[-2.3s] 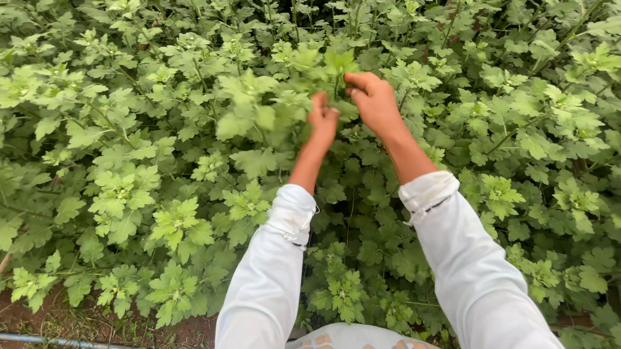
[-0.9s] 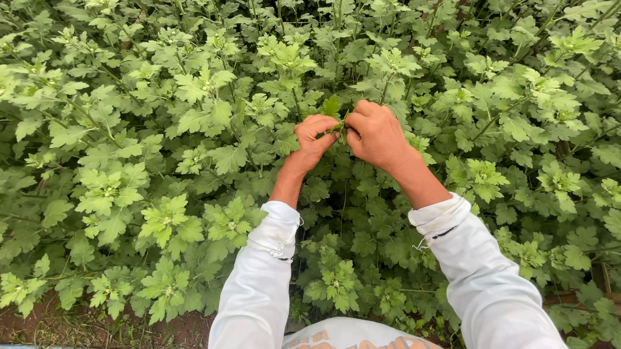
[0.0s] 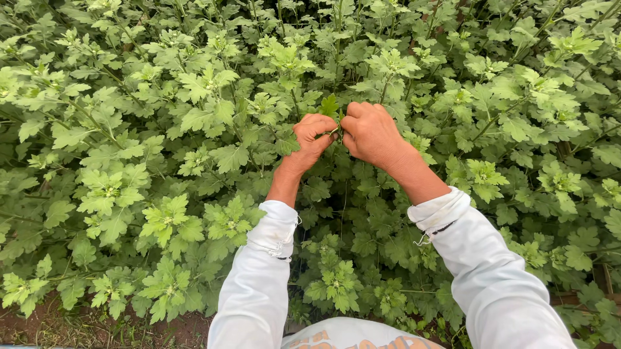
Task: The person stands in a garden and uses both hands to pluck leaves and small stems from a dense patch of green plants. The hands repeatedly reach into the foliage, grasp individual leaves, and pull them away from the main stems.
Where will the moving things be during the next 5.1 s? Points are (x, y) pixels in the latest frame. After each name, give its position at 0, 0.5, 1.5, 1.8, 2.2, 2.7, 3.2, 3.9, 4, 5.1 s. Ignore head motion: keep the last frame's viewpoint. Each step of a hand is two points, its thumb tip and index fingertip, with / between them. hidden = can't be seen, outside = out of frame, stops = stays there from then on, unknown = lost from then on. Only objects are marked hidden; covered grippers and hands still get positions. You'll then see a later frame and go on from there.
leafy green shoot tip: (338, 283) (338, 283) (338, 283) (338, 283) (342, 264) (346, 251) (344, 247) (343, 244) (343, 243) (339, 252)
left hand: (331, 124)/(337, 123) (340, 135)/(341, 129) (323, 288)/(329, 250) (325, 290)/(336, 268) (332, 265)/(338, 260) (339, 255)/(342, 250) (340, 251)/(341, 244) (340, 247)/(341, 243) (341, 248)/(341, 243) (340, 258)/(338, 254)
right hand: (343, 130)/(353, 133) (346, 129)/(353, 132) (368, 267)/(364, 262) (388, 262)/(385, 259) (350, 281)/(349, 259) (355, 251)/(354, 239) (353, 248)/(350, 245) (348, 246)/(350, 246) (349, 247)/(350, 247) (341, 248)/(341, 242)

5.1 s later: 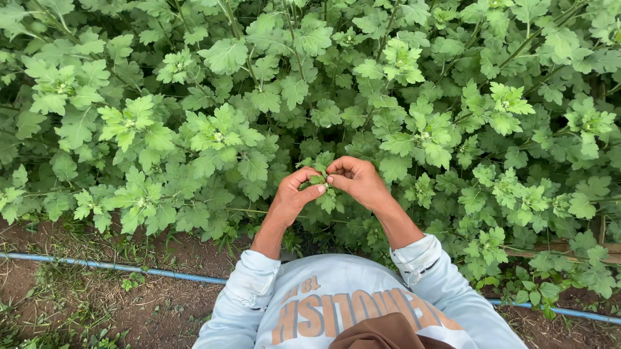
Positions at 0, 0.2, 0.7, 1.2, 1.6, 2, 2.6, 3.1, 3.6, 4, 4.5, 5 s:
leafy green shoot tip: (325, 181) (325, 180) (329, 187) (316, 188) (303, 197) (300, 204) (310, 214) stops
left hand: (325, 187)/(323, 183) (321, 186)/(321, 184) (326, 190)/(326, 189) (314, 193)/(313, 191) (299, 200)/(300, 199) (292, 207)/(295, 205) (307, 217)/(309, 217) (313, 220)/(313, 212) (311, 217)/(307, 215) (307, 217)/(305, 221) (305, 222)/(305, 222) (308, 220)/(304, 228)
right hand: (328, 179)/(328, 172) (329, 182)/(333, 175) (340, 190)/(338, 190) (325, 193)/(326, 191) (312, 198)/(311, 199) (311, 204)/(309, 206) (316, 216)/(318, 219) (321, 211)/(328, 216) (326, 210)/(317, 201) (321, 217)/(316, 210) (317, 218)/(313, 210) (321, 220)/(317, 214)

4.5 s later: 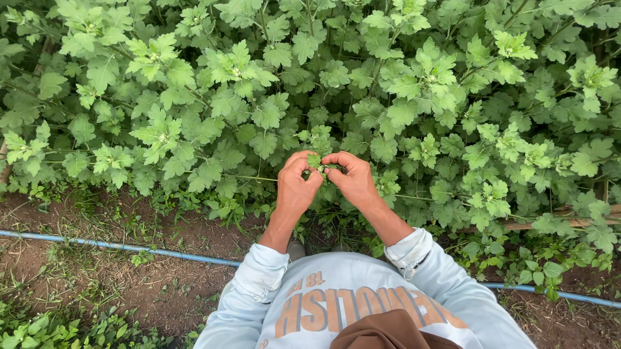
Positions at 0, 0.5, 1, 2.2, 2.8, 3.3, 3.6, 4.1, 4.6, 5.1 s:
left hand: (315, 173)/(315, 173) (318, 171)/(314, 178) (322, 172)/(328, 169) (323, 170)/(325, 172) (348, 212)/(353, 202) (379, 193)/(375, 183) (383, 189)/(383, 184) (388, 190)/(387, 186) (376, 188)/(377, 186) (375, 185)/(377, 183)
right hand: (326, 171)/(323, 163) (330, 172)/(326, 166) (333, 173)/(328, 168) (334, 175)/(331, 169) (406, 162)/(403, 155) (387, 182)/(388, 171) (406, 180)/(407, 171) (403, 190)/(405, 187) (397, 188)/(400, 187) (395, 187)/(398, 187)

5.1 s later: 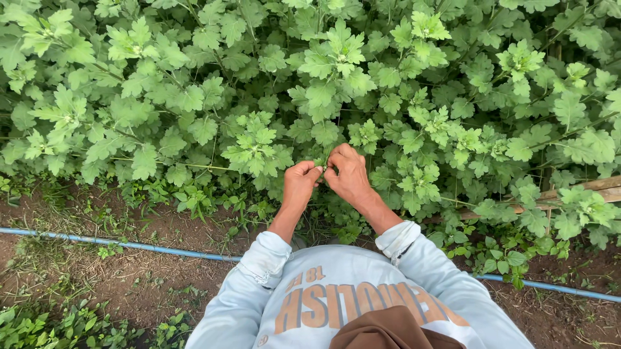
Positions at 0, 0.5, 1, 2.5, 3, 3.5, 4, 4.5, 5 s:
left hand: (318, 170)/(321, 169) (317, 169)/(318, 170) (317, 172)/(320, 169) (314, 172)/(317, 167) (317, 173)/(312, 162) (314, 173)/(310, 161) (316, 171)/(310, 159) (314, 169)/(308, 156) (326, 167)/(325, 154)
right hand: (330, 171)/(332, 171) (335, 163)/(332, 164) (328, 172)/(332, 171) (337, 158)/(338, 162) (326, 168)/(325, 167) (324, 167)/(323, 166) (324, 167)/(324, 160) (337, 165)/(331, 155) (330, 173)/(329, 161)

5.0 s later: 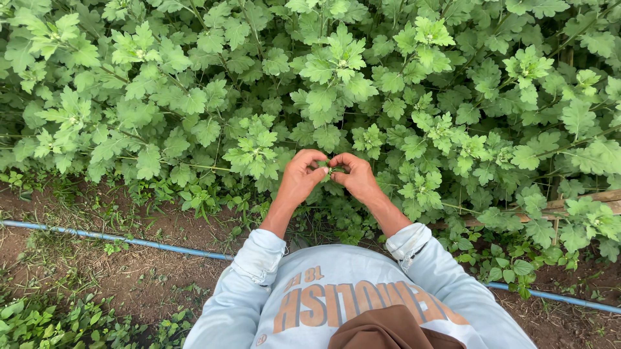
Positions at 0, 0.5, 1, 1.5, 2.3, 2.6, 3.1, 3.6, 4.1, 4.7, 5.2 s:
left hand: (326, 171)/(326, 158) (325, 173)/(325, 167) (323, 176)/(322, 175) (323, 173)/(321, 176) (320, 169)/(317, 171) (325, 176)/(317, 176) (319, 177)/(314, 175) (316, 174)/(315, 175) (311, 164)/(310, 171) (373, 205)/(373, 185) (413, 188)/(410, 170)
right hand: (331, 176)/(330, 164) (330, 177)/(329, 163) (327, 177)/(326, 165) (327, 177)/(325, 165) (330, 175)/(328, 163) (325, 175)/(324, 165) (323, 175)/(322, 165) (323, 175)/(321, 164) (326, 169)/(326, 156) (425, 166)/(433, 154) (415, 166)/(415, 154)

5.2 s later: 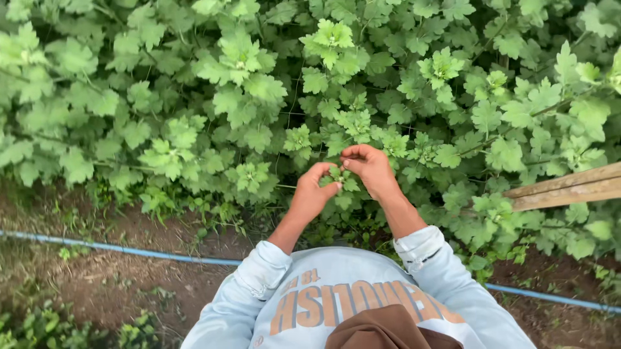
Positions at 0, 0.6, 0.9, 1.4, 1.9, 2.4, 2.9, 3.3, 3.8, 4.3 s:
leafy shoot tip with buds: (343, 177) (336, 167) (339, 165) (346, 161) (349, 161) (354, 163) (360, 167) stops
left hand: (339, 185)/(336, 168) (330, 174)/(327, 156) (334, 170)/(332, 150) (339, 168)/(338, 148) (346, 167)/(344, 147) (350, 169)/(349, 149) (356, 170)/(352, 149) (356, 172)/(356, 149) (351, 175)/(351, 152) (353, 170)/(357, 151)
right hand: (342, 164)/(343, 152) (342, 169)/(346, 170) (346, 168)/(348, 165) (364, 159)/(362, 161) (357, 161)/(360, 162) (363, 160)/(361, 159) (366, 170)/(364, 164) (363, 171)/(364, 163) stops

